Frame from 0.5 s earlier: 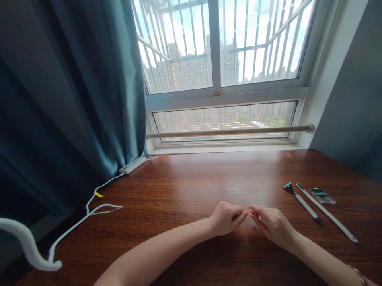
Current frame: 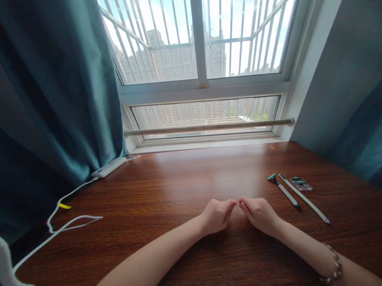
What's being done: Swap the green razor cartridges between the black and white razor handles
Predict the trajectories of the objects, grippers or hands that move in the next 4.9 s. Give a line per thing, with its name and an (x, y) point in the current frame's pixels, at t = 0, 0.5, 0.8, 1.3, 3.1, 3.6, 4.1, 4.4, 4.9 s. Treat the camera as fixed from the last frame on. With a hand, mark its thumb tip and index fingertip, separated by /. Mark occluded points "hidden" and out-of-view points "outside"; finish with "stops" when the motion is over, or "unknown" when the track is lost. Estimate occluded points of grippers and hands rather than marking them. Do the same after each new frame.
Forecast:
black and silver razor handle: (286, 193) (278, 183) (277, 182) (240, 206) hidden (204, 179) (201, 183) (200, 196) (204, 196)
white toothbrush: (304, 198) (304, 198) (304, 198) (304, 198) (214, 196) (210, 183) stops
green razor cartridge: (272, 176) (271, 177) (271, 176) (244, 183) hidden (203, 168) (201, 171) (206, 179) (213, 185)
clear plastic cartridge pack: (301, 184) (301, 184) (301, 184) (301, 184) hidden (215, 177) stops
left hand: (232, 210)/(236, 208) (234, 214)/(237, 215) (234, 215)/(237, 216) (235, 212)/(238, 208) unknown
right hand: (241, 204)/(242, 208) (281, 186)/(281, 185) (280, 186)/(279, 187) (241, 199)/(237, 201) (212, 179)/(218, 177) (213, 179)/(219, 173) (214, 177)/(214, 174) (213, 189)/(211, 188) (215, 194)/(212, 183)

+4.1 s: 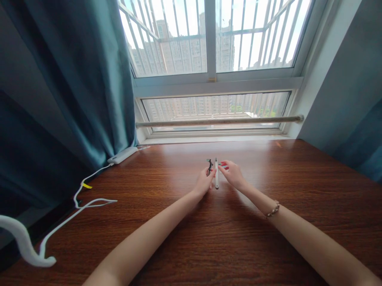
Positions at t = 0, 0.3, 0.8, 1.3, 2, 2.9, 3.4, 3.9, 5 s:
black and silver razor handle: (208, 172) (208, 182) (213, 183) (211, 189) (210, 189) (210, 189) (208, 185) (199, 180) (201, 181)
green razor cartridge: (209, 160) (214, 167) (221, 173) (222, 175) (223, 176) (224, 177) (224, 172) (223, 171) (214, 192)
left hand: (217, 170)/(215, 172) (215, 177)/(214, 180) (212, 176)/(216, 189) (214, 178)/(217, 190) (214, 179)/(217, 191) (213, 179)/(217, 192) (213, 178)/(216, 184) (203, 170)/(204, 174) (203, 174)/(206, 179)
right hand: (220, 167)/(220, 165) (220, 176)/(217, 176) (221, 181)/(219, 172) (224, 181)/(220, 171) (224, 183)/(219, 172) (225, 184)/(220, 172) (226, 179)/(222, 169) (227, 175)/(222, 170) (214, 197)/(212, 188)

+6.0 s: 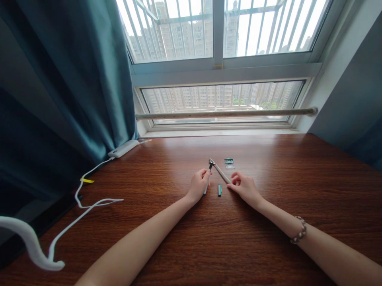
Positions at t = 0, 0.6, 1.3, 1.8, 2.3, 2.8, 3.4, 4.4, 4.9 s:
black and silver razor handle: (208, 177) (206, 170) (216, 180) (215, 177) (213, 174) (213, 173) (216, 175) (214, 176) (216, 179)
white toothbrush: (222, 174) (247, 158) (240, 173) (240, 169) (237, 170) (236, 174) (235, 174) (240, 167) (236, 171)
left hand: (210, 170)/(212, 175) (211, 171)/(209, 165) (218, 183)/(220, 179) (217, 180)/(218, 177) (216, 177)/(219, 172) (216, 177)/(218, 173) (216, 176)/(218, 175) (216, 175)/(218, 180) (216, 176)/(222, 184)
right hand: (229, 185)/(230, 182) (240, 173)/(243, 179) (249, 178)/(246, 179) (248, 177)/(249, 180) (247, 178)/(248, 180) (246, 179)/(247, 182) (245, 181)/(246, 182) (247, 178)/(244, 177) (247, 180)/(243, 179)

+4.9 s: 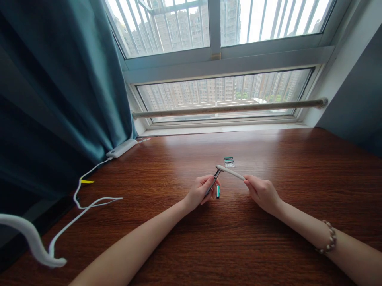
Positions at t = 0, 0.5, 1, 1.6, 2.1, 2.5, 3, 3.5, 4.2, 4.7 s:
black and silver razor handle: (213, 181) (215, 177) (214, 176) (211, 173) (210, 173) (210, 174) (211, 174) (211, 177) (210, 179) (197, 163)
white toothbrush: (234, 173) (235, 173) (237, 174) (239, 169) (237, 169) (238, 171) (237, 172) (234, 175) (230, 180) (237, 172)
left hand: (213, 178)/(220, 186) (216, 181)/(219, 185) (216, 181)/(214, 181) (210, 176)/(211, 178) (209, 175)/(210, 178) (209, 174)/(210, 179) (210, 175)/(211, 181) (209, 174)/(210, 184) (209, 174)/(211, 187) (199, 165)/(200, 171)
right hand: (247, 182)/(242, 180) (248, 181)/(244, 183) (249, 181)/(246, 182) (248, 181)/(249, 187) (247, 181)/(248, 188) (246, 183)/(246, 187) (244, 184)/(245, 189) (244, 186)/(245, 189) (244, 187)/(240, 186) (247, 184)/(244, 184)

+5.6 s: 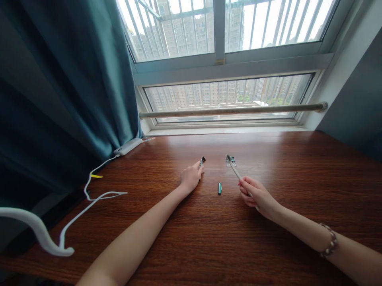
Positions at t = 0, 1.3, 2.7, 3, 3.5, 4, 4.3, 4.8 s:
white toothbrush: (237, 174) (203, 194) (213, 182) (213, 182) (215, 182) (218, 186) (218, 186) (215, 179)
green razor cartridge: (220, 188) (220, 182) (229, 164) (230, 164) (230, 166) (229, 168) (229, 169) (230, 164)
left hand: (204, 167)/(201, 163) (220, 177)/(222, 184) (219, 174)/(221, 186) (218, 175)/(220, 186) (220, 177)/(221, 188) (222, 179)/(223, 190) (221, 179)/(222, 190) (218, 177)/(220, 189)
right hand: (241, 180)/(242, 187) (223, 188)/(224, 169) (235, 167)/(226, 165) (236, 167)/(227, 165) (235, 170)/(226, 167) (232, 173)/(225, 169) (234, 173)/(225, 168) (234, 169)/(228, 162)

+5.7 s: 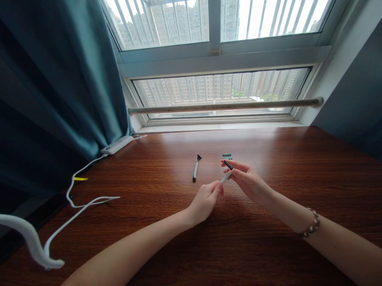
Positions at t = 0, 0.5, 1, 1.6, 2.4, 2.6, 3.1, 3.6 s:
white toothbrush: (217, 188) (214, 181) (212, 180) (212, 178) (213, 179) (213, 179) (216, 182) (216, 182)
left hand: (221, 183)/(222, 196) (215, 181)/(218, 192) (213, 179)/(217, 190) (216, 178)/(215, 189) (217, 179)/(218, 191) (217, 179)/(218, 190) (218, 181)/(221, 192) (218, 183)/(222, 193)
right hand: (230, 171)/(225, 162) (226, 176)/(224, 160) (226, 178)/(224, 161) (227, 179)/(224, 162) (228, 174)/(225, 161) (228, 174)/(224, 162) (229, 172)/(226, 162) (229, 171)/(226, 164)

